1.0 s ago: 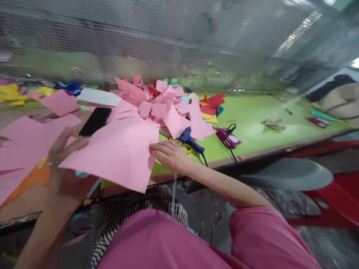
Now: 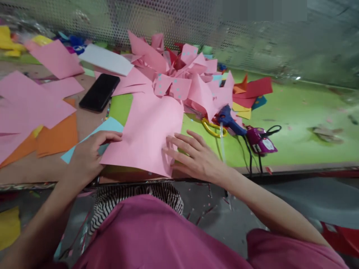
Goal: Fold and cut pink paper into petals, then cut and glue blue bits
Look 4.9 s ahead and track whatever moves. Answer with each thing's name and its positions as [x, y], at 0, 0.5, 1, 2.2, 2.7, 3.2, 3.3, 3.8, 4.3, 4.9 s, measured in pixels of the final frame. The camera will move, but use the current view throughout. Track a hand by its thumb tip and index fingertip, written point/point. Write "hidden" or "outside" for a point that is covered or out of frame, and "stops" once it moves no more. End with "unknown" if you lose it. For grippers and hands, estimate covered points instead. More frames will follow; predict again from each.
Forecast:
large pink paper sheet: [147, 134] [140, 136] [142, 135] [136, 126] [142, 135] [144, 132] [147, 131] [149, 132] [145, 133] [145, 133]
left hand: [116, 146]/[120, 140] [129, 180]/[137, 162] [129, 178]/[140, 168] [99, 158]/[103, 153] [103, 157]/[101, 159] [104, 154]/[103, 155] [109, 156]/[108, 153] [113, 152]/[111, 157] [114, 154]/[104, 158] [116, 151]/[102, 156]
right hand: [174, 161]/[162, 149] [151, 193]/[149, 157] [163, 168]/[154, 162] [152, 142]/[165, 142] [156, 136]/[174, 143] [160, 132]/[174, 138] [161, 132]/[176, 137] [162, 134]/[182, 139] [160, 133]/[179, 138] [160, 133]/[179, 136]

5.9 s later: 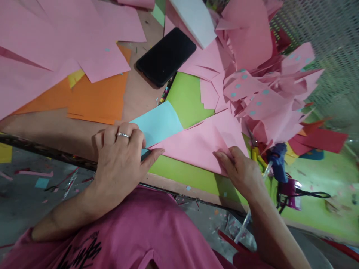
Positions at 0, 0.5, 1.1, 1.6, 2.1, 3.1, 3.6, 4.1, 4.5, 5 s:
large pink paper sheet: [202, 143] [202, 142] [198, 145] [204, 143] [211, 143] [221, 148] [223, 151] [226, 150] [216, 147] [214, 147]
right hand: [214, 151]/[229, 161] [215, 151]/[229, 162] [216, 150]/[229, 162] [218, 150]/[224, 151] [216, 150]/[225, 145] [235, 168]/[238, 156] [202, 195]/[219, 172] [198, 190]/[207, 165] [199, 183]/[208, 163] [197, 184]/[208, 163]

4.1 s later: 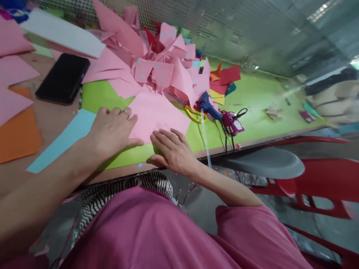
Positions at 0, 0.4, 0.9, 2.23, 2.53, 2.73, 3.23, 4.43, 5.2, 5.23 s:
large pink paper sheet: [154, 118] [146, 120] [144, 120] [161, 99] [161, 11] [147, 123] [144, 130] [138, 132] [137, 154] [138, 154]
left hand: [141, 138]/[132, 121] [115, 141]/[112, 116] [68, 143]/[66, 115] [142, 97]/[140, 99] [104, 5]/[98, 22] [120, 81]/[113, 81] unknown
right hand: [151, 159]/[151, 137] [151, 154]/[150, 135] [149, 155]/[149, 135] [192, 85]/[178, 92] [230, 37]/[199, 30] [170, 98]/[171, 102] [157, 102]/[159, 96] [150, 118]/[150, 113] [165, 122]/[152, 137] [166, 125]/[152, 138]

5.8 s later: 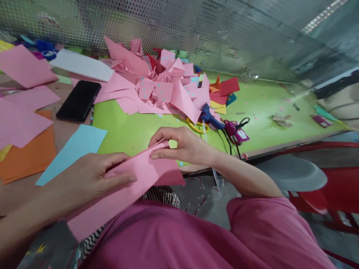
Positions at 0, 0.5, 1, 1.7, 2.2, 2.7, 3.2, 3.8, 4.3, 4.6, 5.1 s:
large pink paper sheet: [137, 182] [140, 177] [136, 184] [132, 186] [139, 173] [145, 167] [144, 165] [145, 164] [137, 173] [134, 172] [133, 170]
right hand: [148, 158]/[151, 148] [147, 152]/[151, 148] [144, 153]/[147, 151] [138, 154]/[144, 154] [146, 145]/[153, 148] [161, 136]/[164, 138] [163, 135]/[167, 136] [151, 145]/[148, 129] [130, 160]/[138, 162] [131, 156]/[140, 159] [138, 154]/[145, 158]

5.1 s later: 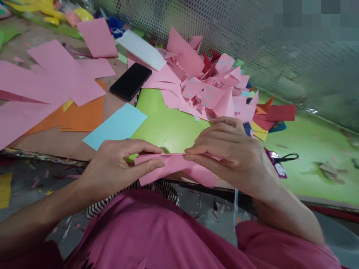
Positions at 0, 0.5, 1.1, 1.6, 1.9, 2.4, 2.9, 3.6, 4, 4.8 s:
large pink paper sheet: [175, 164] [179, 164] [179, 163] [183, 164] [184, 164] [184, 166] [182, 161] [184, 159] [184, 159] [180, 149]
left hand: [162, 160]/[162, 154] [160, 161]/[161, 155] [154, 155]/[156, 157] [172, 155]/[169, 148] [166, 153]/[165, 156] [175, 152]/[168, 153] [166, 147]/[154, 153] [171, 152]/[161, 140] [179, 143]/[174, 146] [171, 141]/[171, 145]
right hand: [186, 152]/[190, 157] [190, 153]/[195, 158] [190, 155]/[195, 160] [183, 149]/[185, 154] [187, 151]/[190, 156] [183, 148]/[182, 153] [204, 139]/[203, 144] [209, 145]/[208, 141] [207, 142]/[202, 138] [192, 146]/[192, 126]

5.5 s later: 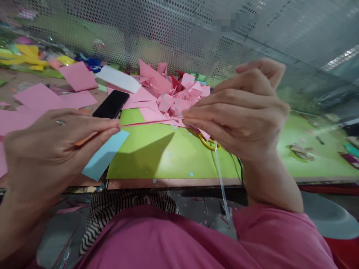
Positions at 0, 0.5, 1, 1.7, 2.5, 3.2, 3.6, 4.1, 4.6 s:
large pink paper sheet: [154, 121] [154, 106] [153, 113] [131, 141] stops
yellow-handled scissors: [206, 141] hidden hidden hidden [203, 141] [205, 145] [196, 150] [184, 154] [170, 156]
right hand: [186, 115]/[181, 118] [179, 110]/[179, 116] [175, 121]/[173, 127] [172, 132]/[170, 133] [209, 144]/[204, 143] [210, 145]/[209, 145] [202, 159]/[200, 153] [195, 172]/[188, 164] [178, 178]/[178, 166]

